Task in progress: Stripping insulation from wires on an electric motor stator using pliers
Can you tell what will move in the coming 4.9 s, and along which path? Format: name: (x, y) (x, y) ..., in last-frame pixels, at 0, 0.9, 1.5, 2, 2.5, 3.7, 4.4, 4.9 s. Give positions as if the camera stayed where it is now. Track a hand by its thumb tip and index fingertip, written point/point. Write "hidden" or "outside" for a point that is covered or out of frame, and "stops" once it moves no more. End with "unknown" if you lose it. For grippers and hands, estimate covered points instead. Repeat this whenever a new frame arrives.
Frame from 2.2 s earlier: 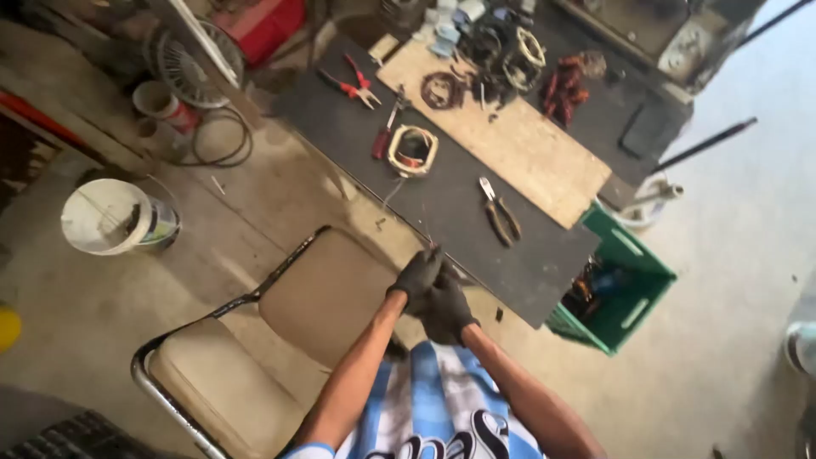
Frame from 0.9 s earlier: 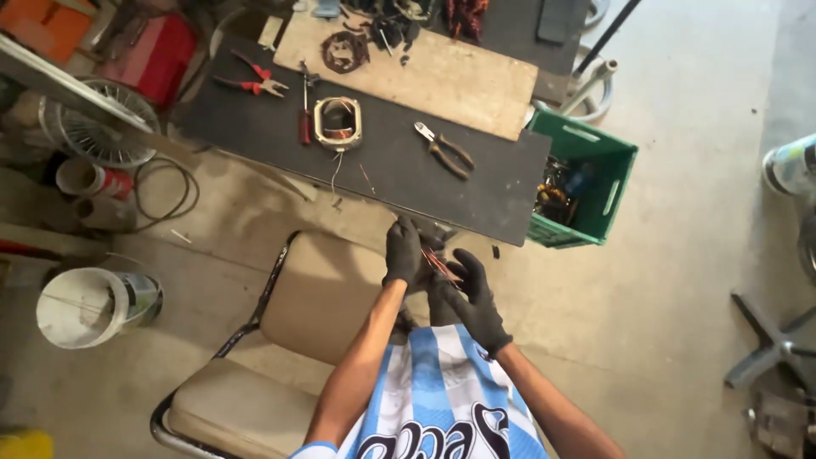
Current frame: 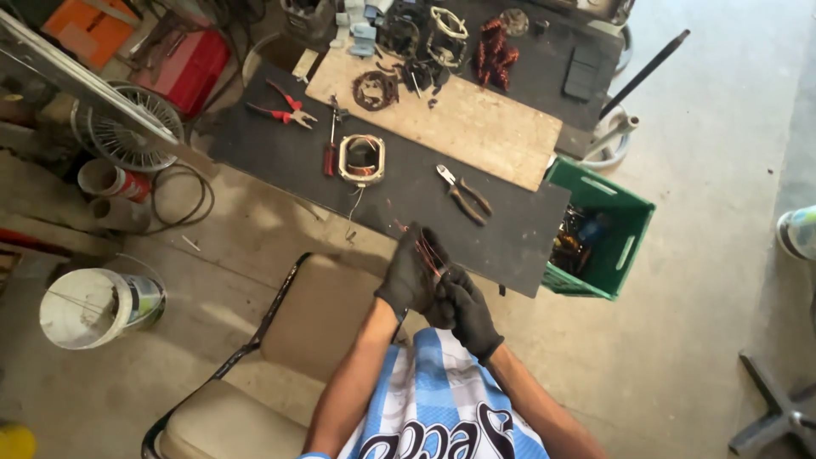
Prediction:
bundle of copper wire: (430, 258) (430, 290) (427, 289) (430, 294) (418, 281) (419, 287) (427, 286) (425, 297)
left hand: (418, 225)/(430, 235) (422, 235)/(428, 254) (413, 234)/(421, 245) (411, 234)/(420, 245) (413, 240)/(425, 252) (401, 238)/(413, 243) stops
right hand: (445, 279)/(442, 285) (440, 307)/(435, 309) (432, 314)/(433, 310) (423, 275)/(419, 290) (420, 300)/(421, 292) (423, 314)/(434, 309) (437, 293)/(438, 311) (433, 306)/(433, 328)

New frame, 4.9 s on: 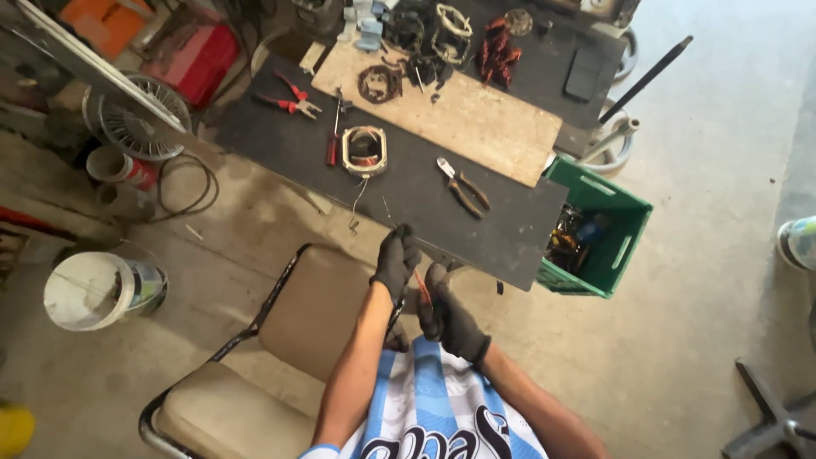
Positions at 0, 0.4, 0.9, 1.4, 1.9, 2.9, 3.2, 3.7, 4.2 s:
bundle of copper wire: (421, 284) (417, 276) (406, 287) (406, 279) (401, 275) (404, 264) (405, 254) stops
left hand: (404, 229)/(411, 234) (407, 230)/(405, 228) (399, 229)/(409, 231) (403, 228)/(409, 232) (389, 221)/(397, 224) (392, 216)/(386, 222) (397, 209)/(397, 213) (390, 200)/(391, 208) (395, 199)/(401, 205)
right hand: (428, 292)/(428, 314) (427, 289)/(426, 299) (414, 293)/(411, 304) (397, 302)/(410, 304) (407, 303)/(409, 296) (413, 266)/(414, 273) (402, 284)/(408, 281) (403, 279)/(416, 286) (402, 282)/(407, 289)

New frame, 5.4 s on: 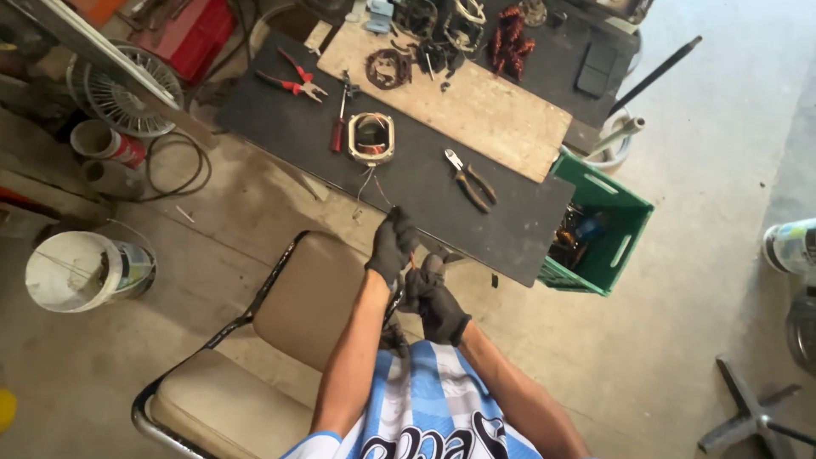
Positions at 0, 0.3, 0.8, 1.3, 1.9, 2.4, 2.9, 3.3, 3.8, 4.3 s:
bundle of copper wire: (412, 260) (409, 261) (400, 258) (395, 252) (404, 250) (393, 246) (393, 264) (407, 261) (386, 250) (389, 260)
left hand: (399, 206)/(398, 218) (389, 201)/(394, 216) (382, 204)/(381, 221) (357, 198)/(368, 212) (408, 225)/(413, 225) (377, 216)/(390, 210) (384, 230)/(386, 224) (394, 199)/(390, 214) (374, 216)/(383, 211) (389, 221)/(392, 223)
right hand: (409, 277)/(408, 287) (408, 275)/(410, 276) (406, 268)/(405, 277) (402, 270)/(402, 289) (413, 263)/(421, 279) (411, 269)/(424, 283) (398, 273)/(409, 275) (426, 285)/(411, 282) (398, 287)/(403, 290) (397, 286)/(399, 292)

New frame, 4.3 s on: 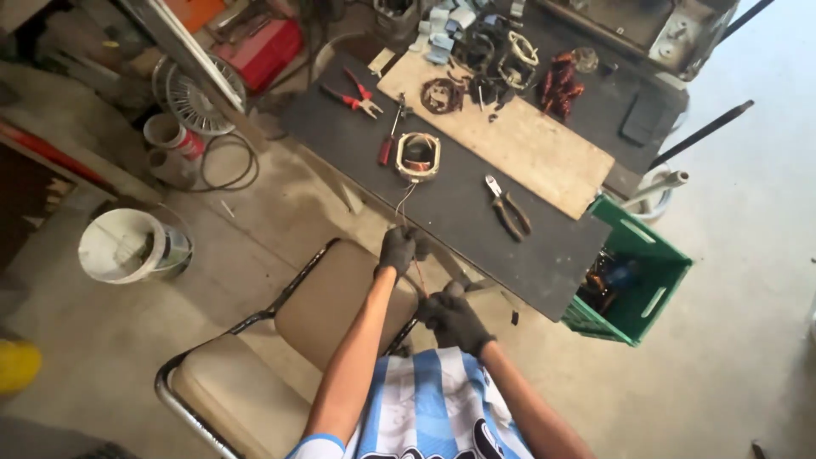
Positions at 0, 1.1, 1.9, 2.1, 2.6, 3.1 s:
left hand: (422, 236)/(425, 239) (426, 231)/(431, 243) (408, 224)/(415, 221) (414, 226)/(413, 226) (405, 226)/(401, 230) (395, 215)/(401, 219)
right hand: (423, 299)/(424, 305) (428, 307)/(428, 303) (430, 306)/(434, 311) (432, 308)/(436, 322) (432, 294)/(439, 299) (474, 352)/(471, 357)

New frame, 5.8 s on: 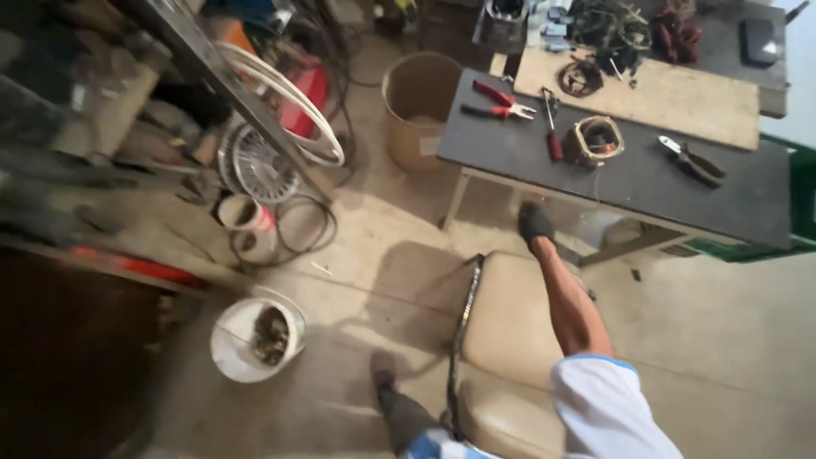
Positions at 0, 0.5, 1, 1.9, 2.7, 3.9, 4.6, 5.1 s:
bundle of copper wire: hidden (540, 179) (524, 190) (554, 215) (584, 156) (580, 129) (587, 122) (611, 107)
right hand: (550, 202)/(541, 191) (538, 221)/(530, 216) (537, 209)/(535, 209) (564, 207)/(558, 206) (591, 174)/(594, 176) (575, 154)/(581, 153) (610, 114)/(593, 125) (611, 93)/(603, 96)

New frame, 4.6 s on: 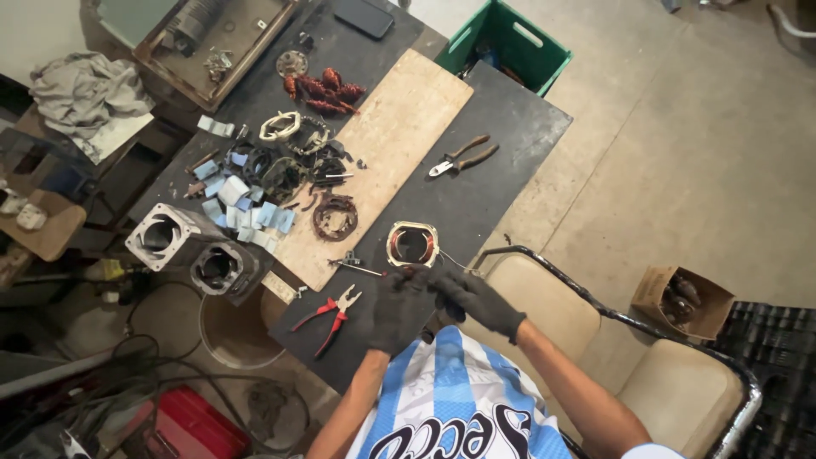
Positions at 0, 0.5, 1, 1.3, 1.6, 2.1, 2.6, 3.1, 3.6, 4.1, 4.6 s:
bundle of copper wire: (427, 286) (418, 247) (452, 253) (468, 276) (456, 285) (467, 295) (463, 301) (461, 286) (456, 271) (485, 257) (499, 277)
left hand: (442, 283)/(434, 275) (398, 264)/(398, 273) (463, 284)/(430, 265) (482, 307)/(475, 280) (448, 311)/(442, 291) (465, 284)/(460, 280) (454, 296)/(456, 300) (459, 283)/(455, 285) (460, 261)/(454, 265) (436, 278)/(431, 267) (428, 273)/(422, 258)
right hand: (438, 279)/(438, 291) (415, 266)/(408, 261) (470, 267)/(461, 270) (479, 291)/(468, 278) (478, 293)/(470, 264) (478, 299)/(481, 293) (476, 278)/(474, 299) (466, 306)/(463, 289) (466, 280)/(469, 276) (489, 267)/(484, 261) (516, 251)/(512, 242)

